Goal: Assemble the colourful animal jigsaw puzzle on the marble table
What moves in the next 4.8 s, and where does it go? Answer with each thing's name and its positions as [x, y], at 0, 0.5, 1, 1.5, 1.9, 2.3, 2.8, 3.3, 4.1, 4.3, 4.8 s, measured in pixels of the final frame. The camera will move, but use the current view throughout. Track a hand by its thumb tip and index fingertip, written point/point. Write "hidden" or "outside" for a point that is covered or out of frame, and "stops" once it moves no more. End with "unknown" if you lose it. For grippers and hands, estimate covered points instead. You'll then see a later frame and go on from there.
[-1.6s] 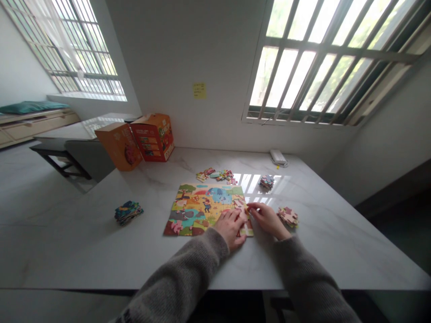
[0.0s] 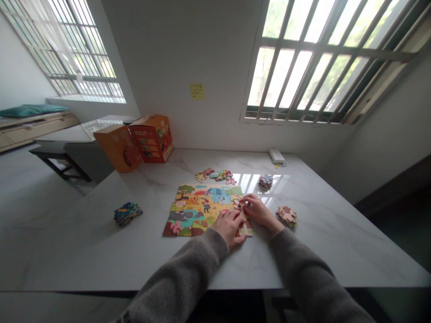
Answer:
maroon and pink puzzle piece: [208, 171] [208, 171] [208, 171] [208, 171] [208, 171] [206, 172] [203, 164] [194, 191] [203, 202] stops
left hand: [246, 237]/[246, 222] [246, 236]/[245, 222] [209, 204]/[211, 202] [197, 204]/[199, 204] [195, 203]/[198, 204] [195, 203]/[199, 204] [196, 204]/[199, 204] [189, 192]/[190, 196] [201, 202]/[202, 197] stops
right hand: [244, 206]/[239, 203] [245, 204]/[239, 203] [248, 201]/[242, 200] [237, 186]/[233, 185] [216, 176]/[212, 174] [208, 171]/[208, 170] [205, 166]/[202, 166] [195, 189]/[198, 192] [205, 204]/[206, 206] [208, 209]/[206, 194] [206, 213]/[208, 207]

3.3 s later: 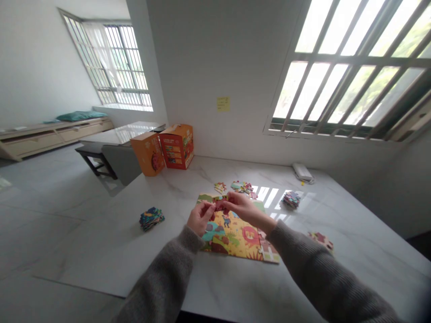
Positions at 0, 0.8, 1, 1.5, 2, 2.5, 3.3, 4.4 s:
maroon and pink puzzle piece: [220, 205] [229, 218] [229, 218] [230, 220] [224, 229] [223, 235] [208, 246] [206, 244]
left hand: [214, 205]/[213, 209] [225, 217]/[226, 211] [224, 216]/[225, 211] [227, 219]/[225, 212] [227, 218]/[221, 217] [218, 217]/[216, 218] [193, 244]/[197, 244] [195, 249]/[200, 246]
right hand: [221, 203]/[223, 206] [230, 220]/[230, 222] [233, 226]/[232, 210] [230, 230]/[232, 223] [231, 236]/[227, 229] [227, 242]/[223, 234] [215, 251]/[215, 247] [221, 253]/[215, 240]

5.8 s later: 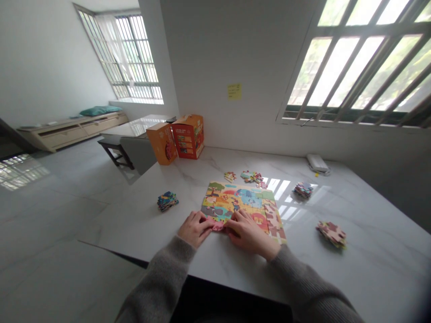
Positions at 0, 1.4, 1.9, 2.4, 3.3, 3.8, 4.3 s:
left hand: [211, 228]/[215, 225] [196, 226]/[199, 225] [195, 226]/[198, 227] [196, 226]/[198, 227] [197, 225]/[199, 225] [196, 222]/[198, 221] [196, 222]/[198, 223]
right hand: [231, 233]/[226, 231] [233, 234]/[227, 228] [232, 234]/[226, 228] [232, 234]/[227, 228] [232, 235]/[226, 228] [244, 190]/[242, 188] [247, 177]/[247, 173]

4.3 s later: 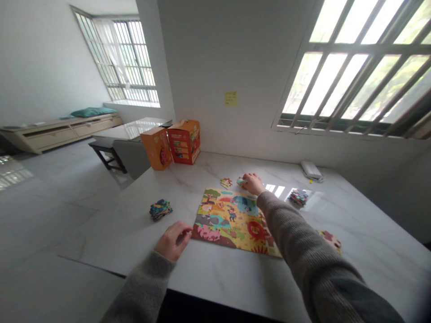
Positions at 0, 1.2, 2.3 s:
green puzzle piece: [241, 181] [218, 212] [265, 201]
left hand: [190, 233]/[192, 233] [211, 211]/[212, 204] [227, 220]/[230, 219]
right hand: [243, 184]/[243, 180] [220, 216]/[218, 213] [269, 203]/[266, 198]

